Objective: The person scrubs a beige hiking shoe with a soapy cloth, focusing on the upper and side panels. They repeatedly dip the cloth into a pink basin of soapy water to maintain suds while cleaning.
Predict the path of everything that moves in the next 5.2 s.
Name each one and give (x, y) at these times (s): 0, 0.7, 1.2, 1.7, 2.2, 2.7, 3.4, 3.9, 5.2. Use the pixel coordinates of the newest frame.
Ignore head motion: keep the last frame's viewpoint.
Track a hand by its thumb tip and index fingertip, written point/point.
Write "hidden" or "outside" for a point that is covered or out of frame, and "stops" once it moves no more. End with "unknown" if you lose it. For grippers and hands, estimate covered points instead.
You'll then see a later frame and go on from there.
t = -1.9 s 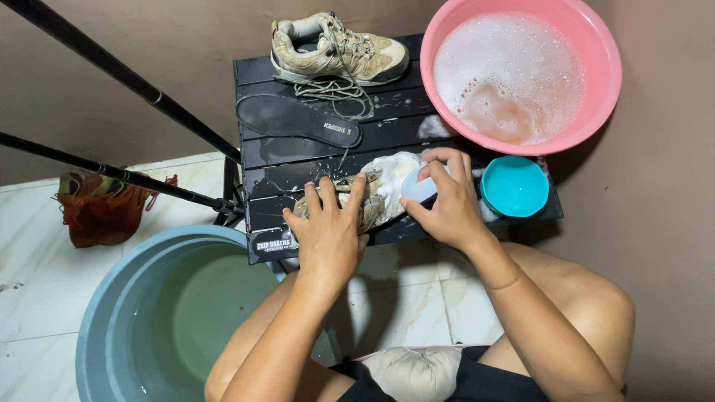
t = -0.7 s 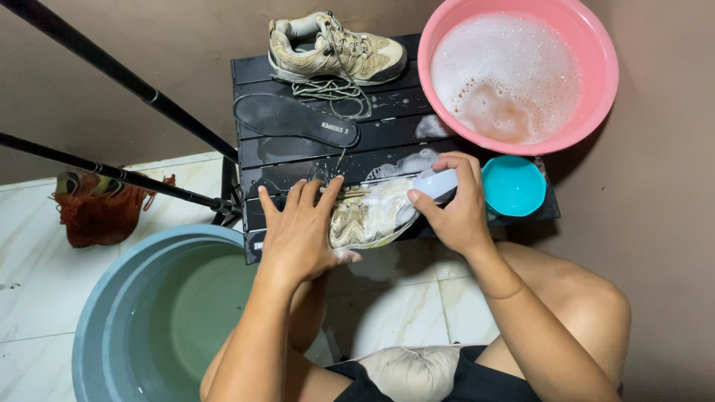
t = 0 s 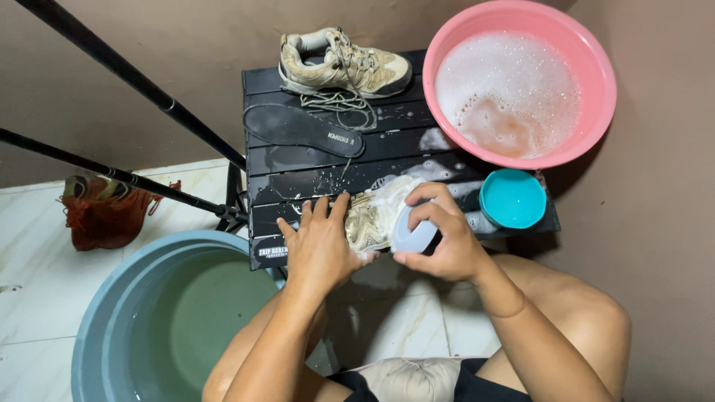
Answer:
beige hiking shoe with soap suds: (363, 221) (366, 219) (367, 218) (367, 218) (369, 218) (369, 217) (367, 206) stops
pale blue scrub brush: (413, 230) (433, 191) (417, 212) (405, 223) (406, 221) (404, 216) (437, 185) (423, 198) (421, 221)
left hand: (376, 256)/(345, 195) (377, 256)/(349, 196) (374, 259)/(357, 194) (376, 256)/(359, 192) (377, 257)/(362, 193) (379, 255)/(362, 192) (383, 239)/(349, 184) (388, 243)/(348, 188) (387, 245)/(353, 186)
right hand: (391, 257)/(413, 228) (413, 202)/(438, 182) (400, 233)/(411, 202) (389, 251)/(392, 214) (393, 247)/(395, 212) (391, 242)/(397, 210) (413, 198)/(442, 182) (401, 216)/(427, 196) (401, 245)/(425, 222)

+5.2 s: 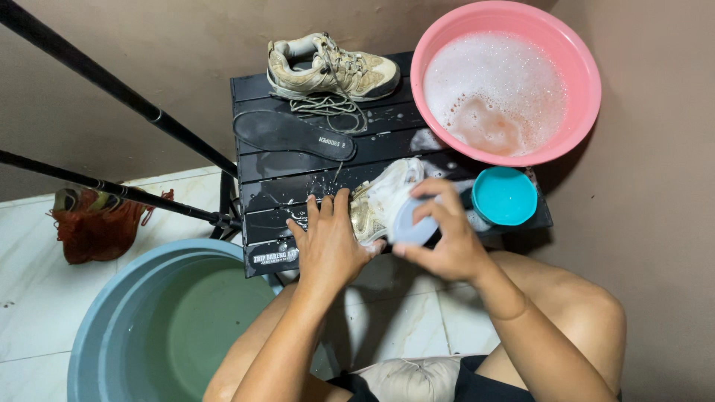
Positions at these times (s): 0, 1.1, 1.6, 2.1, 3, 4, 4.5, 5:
beige hiking shoe with soap suds: (362, 212) (364, 211) (364, 211) (365, 210) (367, 210) (345, 225) stops
pale blue scrub brush: (414, 222) (424, 207) (407, 231) (405, 237) (425, 210) (414, 232) (417, 214) (439, 199)
left hand: (381, 247)/(345, 190) (379, 252)/(345, 187) (377, 253)/(345, 187) (377, 254)/(347, 186) (376, 257)/(353, 186) (331, 255)/(348, 204) (362, 248)/(353, 205) (371, 248)/(358, 204)
right hand: (396, 247)/(418, 223) (406, 227)/(430, 207) (387, 259)/(409, 238) (385, 266)/(405, 245) (408, 234)/(430, 209) (396, 259)/(413, 229) (396, 236)/(418, 209) (419, 205)/(448, 189)

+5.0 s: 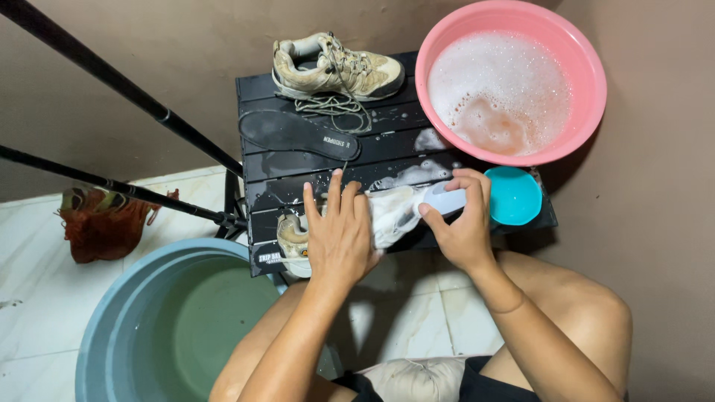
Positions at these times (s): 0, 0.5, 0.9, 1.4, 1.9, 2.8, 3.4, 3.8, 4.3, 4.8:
pale blue scrub brush: (442, 200) (422, 227) (436, 207) (440, 198) (422, 216) (434, 191) (424, 211) (426, 217) (420, 217) (423, 209)
left hand: (374, 248)/(362, 204) (368, 241)/(363, 203) (365, 240)/(361, 201) (372, 240)/(362, 200) (397, 247)/(366, 206) (390, 260)/(377, 205) (399, 250)/(397, 208) (392, 249)/(386, 212) (391, 232)/(383, 195) (395, 231)/(382, 196)
right hand: (422, 205)/(451, 190) (402, 250)/(425, 226) (416, 217)/(446, 206) (423, 207)/(450, 195) (401, 237)/(425, 204) (414, 205)/(434, 177) (406, 226)/(424, 194) (406, 236)/(430, 207) (405, 232)/(432, 213) (406, 221)/(432, 202)

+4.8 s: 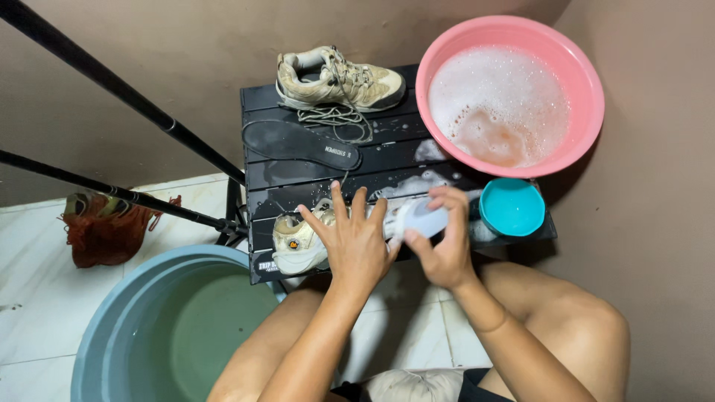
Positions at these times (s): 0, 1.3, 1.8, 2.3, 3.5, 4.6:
beige hiking shoe with soap suds: (347, 232) (347, 233) (347, 234) (346, 231) (367, 232) (366, 217)
pale blue scrub brush: (423, 219) (439, 207) (423, 227) (470, 202) (424, 219) (415, 209)
left hand: (395, 240)/(383, 205) (397, 247)/(394, 212) (394, 249)/(394, 213) (391, 250)/(390, 214) (377, 260)/(379, 234) (361, 252)/(376, 224)
right hand: (406, 230)/(432, 212) (431, 208)/(446, 195) (404, 247)/(427, 215) (513, 195)/(482, 179) (406, 230)/(423, 205) (404, 223)/(416, 207)

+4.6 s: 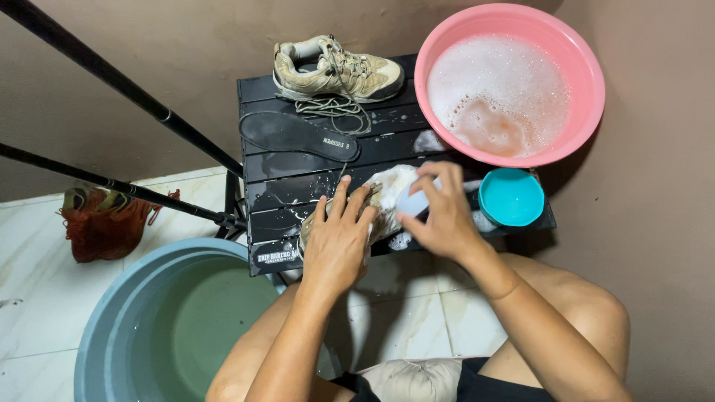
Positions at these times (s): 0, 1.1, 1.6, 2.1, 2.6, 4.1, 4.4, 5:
pale blue scrub brush: (413, 201) (402, 222) (407, 216) (409, 212) (411, 218) (420, 194) (416, 201) (407, 220)
left hand: (359, 244)/(374, 217) (363, 246)/(375, 218) (363, 244)/(376, 218) (360, 244)/(374, 222) (362, 231)/(373, 221) (374, 235)/(375, 217) (375, 239)/(376, 217) (369, 238)/(376, 215)
right hand: (402, 216)/(414, 200) (393, 245)/(401, 222) (396, 235)/(407, 216) (401, 230)/(406, 210) (402, 238)/(408, 205) (409, 211)/(420, 188) (407, 217)/(419, 195) (399, 241)/(404, 214)

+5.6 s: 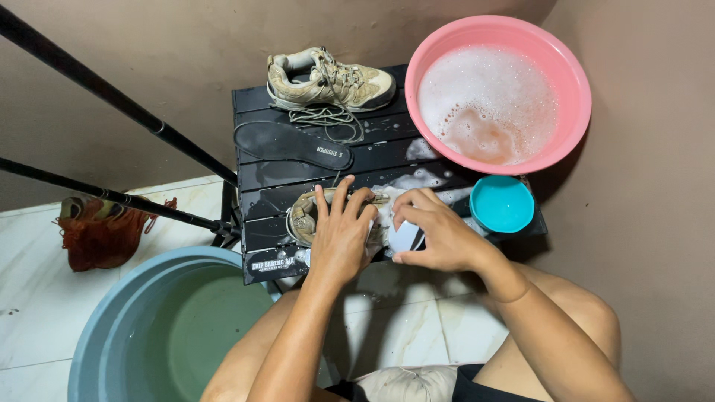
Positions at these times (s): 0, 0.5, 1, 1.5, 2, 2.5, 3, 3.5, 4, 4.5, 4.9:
beige hiking shoe with soap suds: (355, 217) (358, 214) (358, 215) (367, 217) (366, 217) (357, 213) (360, 207) (379, 209) (378, 208) (383, 209) (386, 210)
pale blue scrub brush: (404, 234) (409, 222) (398, 237) (439, 196) (479, 137) (400, 224) (381, 244) (417, 206) (410, 208) (397, 232) (417, 199)
left hand: (368, 244)/(371, 221) (366, 247)/(374, 228) (385, 260)/(371, 226) (386, 253)/(363, 233) (370, 229)/(343, 201) (340, 222)/(352, 192) (350, 274)/(354, 189) (399, 270)/(345, 193) (410, 273)/(357, 210) (401, 281)/(362, 211) (402, 283)/(362, 212)
right hand: (398, 259)/(398, 231) (400, 245)/(403, 215) (394, 261)/(393, 232) (426, 219)/(441, 190) (464, 152)/(486, 131) (388, 242)/(404, 221) (368, 268)/(384, 248) (398, 216)/(419, 190) (391, 222)/(408, 197) (382, 261)/(391, 235) (396, 214)/(411, 196)

